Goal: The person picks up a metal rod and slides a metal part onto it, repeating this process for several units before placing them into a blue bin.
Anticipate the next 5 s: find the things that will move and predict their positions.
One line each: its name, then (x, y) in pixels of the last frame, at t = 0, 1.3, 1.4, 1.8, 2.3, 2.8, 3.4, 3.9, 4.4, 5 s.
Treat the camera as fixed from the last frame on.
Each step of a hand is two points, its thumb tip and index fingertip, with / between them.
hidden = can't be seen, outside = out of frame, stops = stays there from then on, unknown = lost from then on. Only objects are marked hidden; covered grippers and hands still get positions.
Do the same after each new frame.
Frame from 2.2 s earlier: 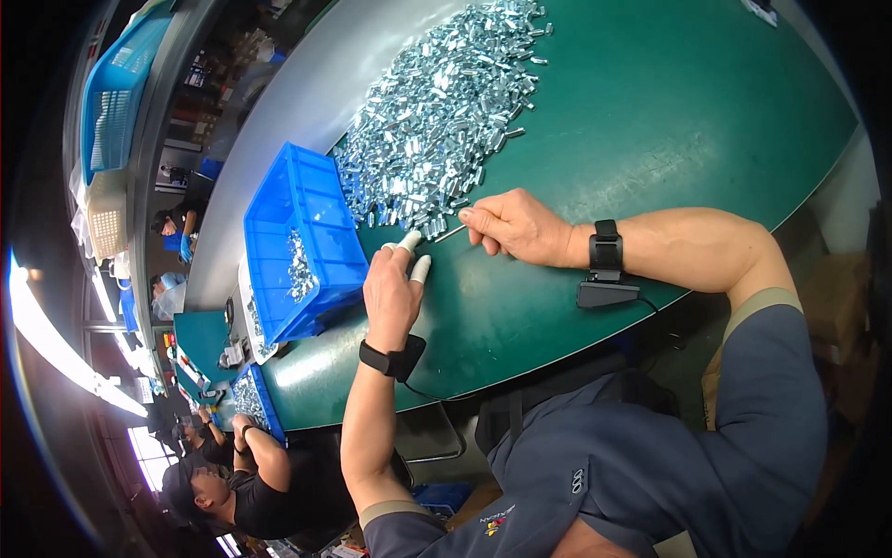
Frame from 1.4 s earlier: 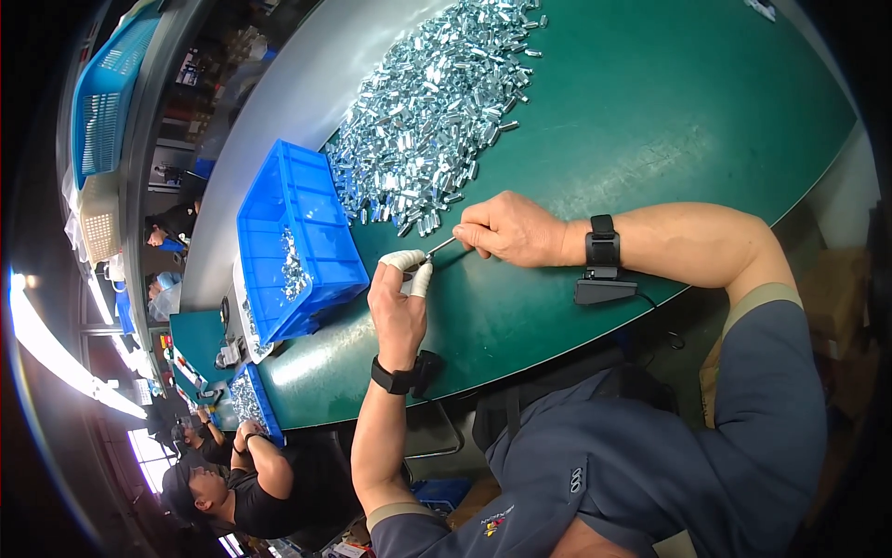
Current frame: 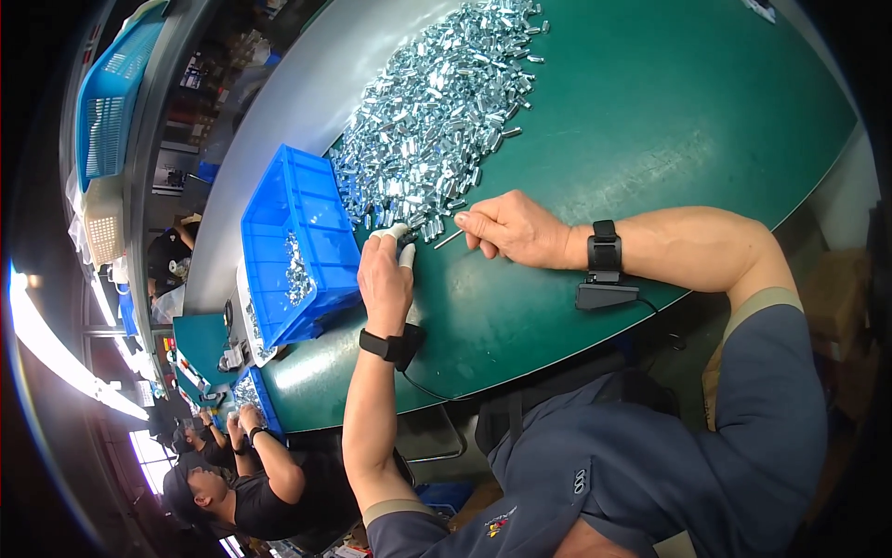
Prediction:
thin metal rod: (450, 237) (450, 254) (452, 252) (459, 265) (447, 234) (446, 239) (444, 244) (450, 253) (446, 252) (462, 244)
small silver metal sleeve: (408, 237) (433, 266) (439, 265) (452, 270) hidden hidden hidden hidden hidden hidden
small silver metal sleeve: hidden hidden hidden hidden hidden (401, 232) (425, 256) (441, 260) (356, 267) hidden
left hand: (408, 249)/(403, 230) (431, 273)/(425, 261) (437, 273)/(430, 262) (450, 274)/(442, 262) (348, 284)/(340, 274) (404, 245)/(394, 229) (422, 263)/(415, 253) (442, 267)/(434, 256) (357, 277)/(348, 267) (438, 257)/(425, 234)
right hand: (457, 216)/(479, 246) (457, 235)/(479, 254) (455, 234)/(477, 254) (455, 249)/(488, 270) (457, 215)/(480, 247) unknown

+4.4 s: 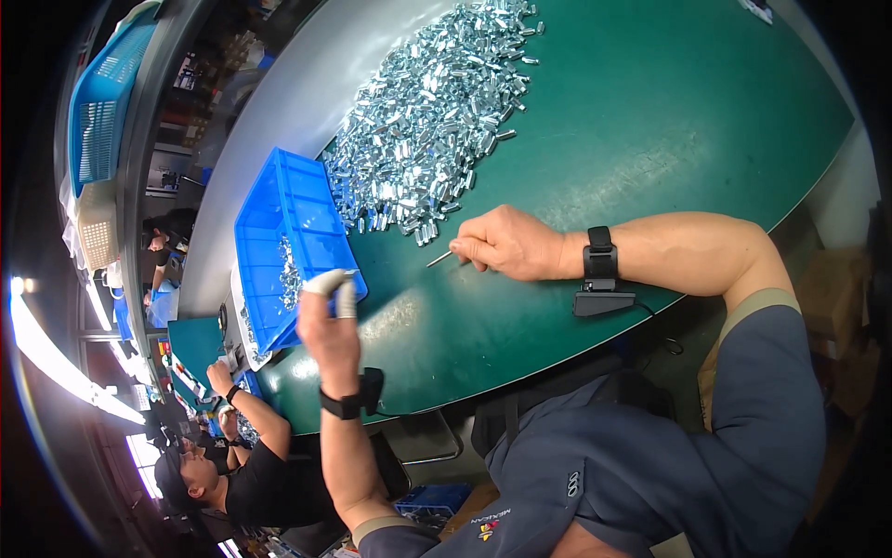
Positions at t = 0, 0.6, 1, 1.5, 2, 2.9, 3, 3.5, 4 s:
thin metal rod: (440, 258) (456, 249) (459, 253) (462, 257) (484, 274) (474, 237) (472, 237) (461, 236) (468, 240)
small silver metal sleeve: hidden (428, 247) (425, 270) (445, 272) (474, 277) (468, 243) (467, 241) (462, 237) (464, 245)
left hand: (350, 283)/(342, 274) (432, 262)/(419, 239) (431, 276)/(421, 265) (455, 280)/(443, 269) (477, 283)/(465, 273) (471, 250)/(468, 244) (471, 247)/(467, 241) (466, 243)/(460, 237) (466, 254)/(461, 249)
right hand: (453, 243)/(475, 262) (470, 240)/(471, 237) (476, 242)/(476, 241) (479, 249)/(477, 248) (484, 275)/(493, 274) (471, 229)/(488, 233) (467, 225)/(488, 231) (465, 231)/(468, 222) (470, 235)/(475, 231)

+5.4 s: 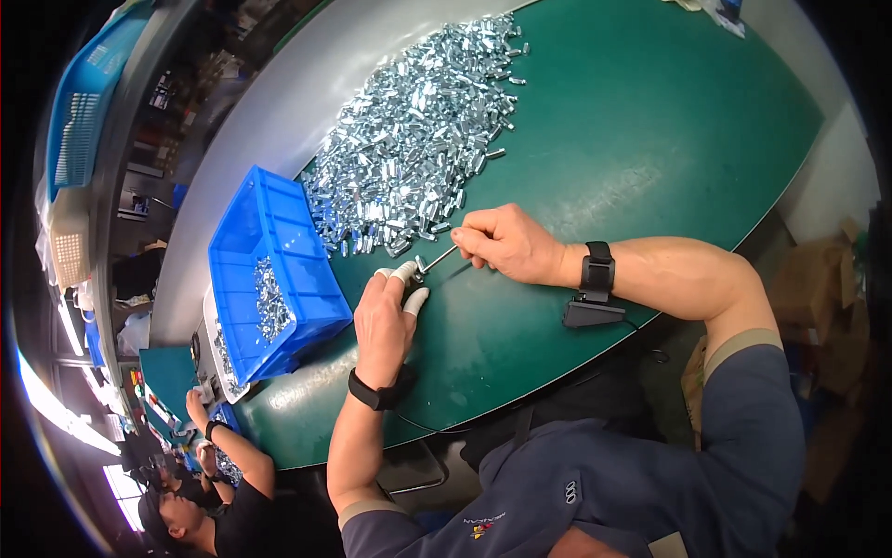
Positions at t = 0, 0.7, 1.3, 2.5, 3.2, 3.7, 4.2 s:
thin metal rod: (440, 257) (441, 273) (462, 297) (453, 229) (444, 253) (461, 253) (472, 257)
small silver metal sleeve: (418, 276) (427, 291) (448, 306) hidden hidden hidden hidden
small silver metal sleeve: hidden hidden hidden hidden (423, 268) (441, 268) (460, 271)
left hand: (417, 290)/(414, 266) (425, 298)/(418, 288) (449, 314)/(441, 301) (296, 309)/(287, 299) (423, 276)/(416, 264) (440, 276)/(435, 266) (457, 275)/(452, 266)
right hand: (456, 234)/(473, 256) (453, 258)/(468, 261) (479, 293)/(491, 290) (472, 202)/(484, 235) (461, 238)/(468, 242) (479, 242)/(488, 254) (480, 239)/(490, 251)

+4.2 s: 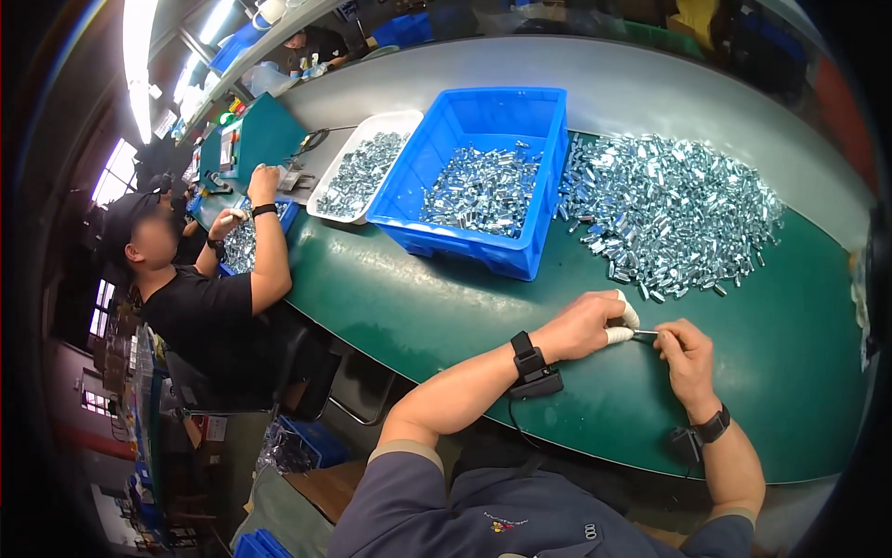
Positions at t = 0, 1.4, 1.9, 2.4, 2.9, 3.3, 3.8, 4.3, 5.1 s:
thin metal rod: (647, 332) (646, 341) (648, 338) (641, 331) (632, 340) (626, 341) (627, 340) (627, 339) (619, 302)
handful of silver metal sleeves: hidden hidden hidden hidden (711, 284) (730, 259) (661, 296) (626, 312) (622, 286)
left hand: (627, 332)/(629, 323) (635, 342)/(636, 333) (637, 340)/(637, 331) (531, 231)/(534, 213) (694, 290)/(720, 267) (734, 278)/(751, 263) (676, 285)/(685, 281) (614, 302)/(629, 294) (578, 326)/(582, 314)
right hand: (665, 328)/(659, 341) (653, 342)/(652, 346) (657, 337)/(659, 348) (663, 330)/(663, 341) (644, 334)/(647, 338) (636, 335)/(639, 340) (636, 335)/(639, 338) (643, 339)/(642, 335) (629, 318)/(635, 316)

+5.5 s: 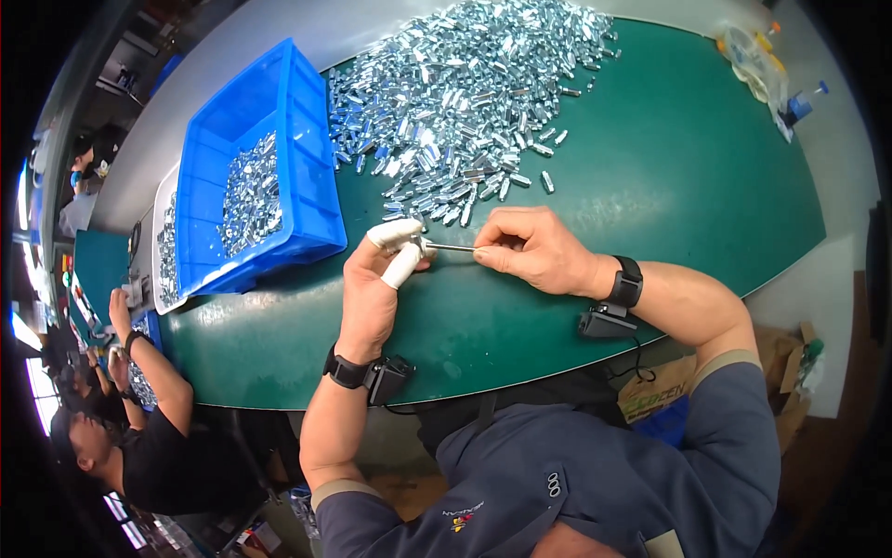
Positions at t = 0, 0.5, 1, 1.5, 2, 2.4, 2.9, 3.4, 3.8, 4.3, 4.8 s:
thin metal rod: (453, 247) (456, 256) (457, 264) (440, 241) (444, 249) (451, 256) (450, 255) (450, 257) (454, 232) (468, 224) (468, 220)
small silver metal sleeve: (422, 244) (434, 255) (445, 265) hidden hidden hidden hidden hidden hidden hidden hidden
small silver metal sleeve: hidden hidden hidden (411, 245) (419, 256) (444, 261) (444, 261) (442, 271) hidden hidden hidden
left hand: (418, 247)/(412, 227) (428, 260)/(417, 242) (440, 273)/(429, 261) (334, 227)/(319, 210) (408, 263)/(404, 250) (426, 269)/(426, 254) (430, 269)/(428, 256) (424, 276)/(420, 265) (322, 214)/(326, 180) (429, 234)/(425, 226) (441, 246)/(434, 238)
right hand: (481, 253)/(484, 251) (479, 259)/(483, 257) (470, 258)/(479, 262) (470, 242)/(477, 249) (471, 248)/(476, 244) (467, 257)/(480, 253) (464, 256)/(481, 253) (464, 240)/(480, 251) (475, 219)/(488, 238) (487, 213)/(497, 227) (491, 207)/(499, 217)

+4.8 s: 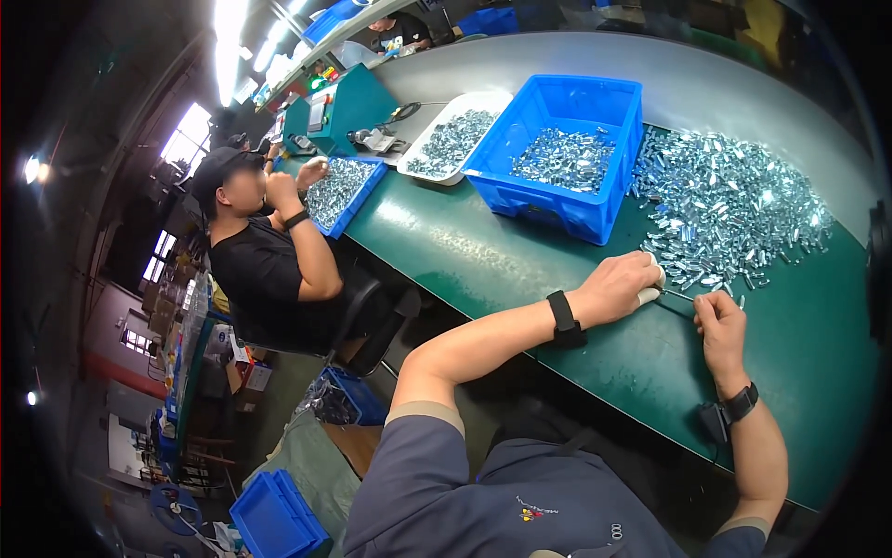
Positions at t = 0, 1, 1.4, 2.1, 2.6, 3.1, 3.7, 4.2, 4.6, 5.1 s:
thin metal rod: (679, 294) (678, 296) (678, 297) (677, 302) (682, 308) (712, 314) (772, 281) (728, 304) (725, 307) (691, 325)
small silver metal sleeve: (659, 287) (658, 292) (656, 293) (659, 299) (673, 308) (651, 283) hidden hidden hidden hidden
small silver metal sleeve: hidden hidden hidden hidden hidden hidden (736, 304) (707, 292) (704, 297) (681, 324)
left hand: (655, 295)/(655, 287) (655, 298)/(654, 287) (653, 299)/(652, 289) (656, 305)/(656, 296) (669, 312)/(668, 301) (641, 284)/(646, 274) (720, 304)/(737, 294) (704, 300)/(708, 284) (700, 310)/(703, 295) (676, 330)/(683, 317)

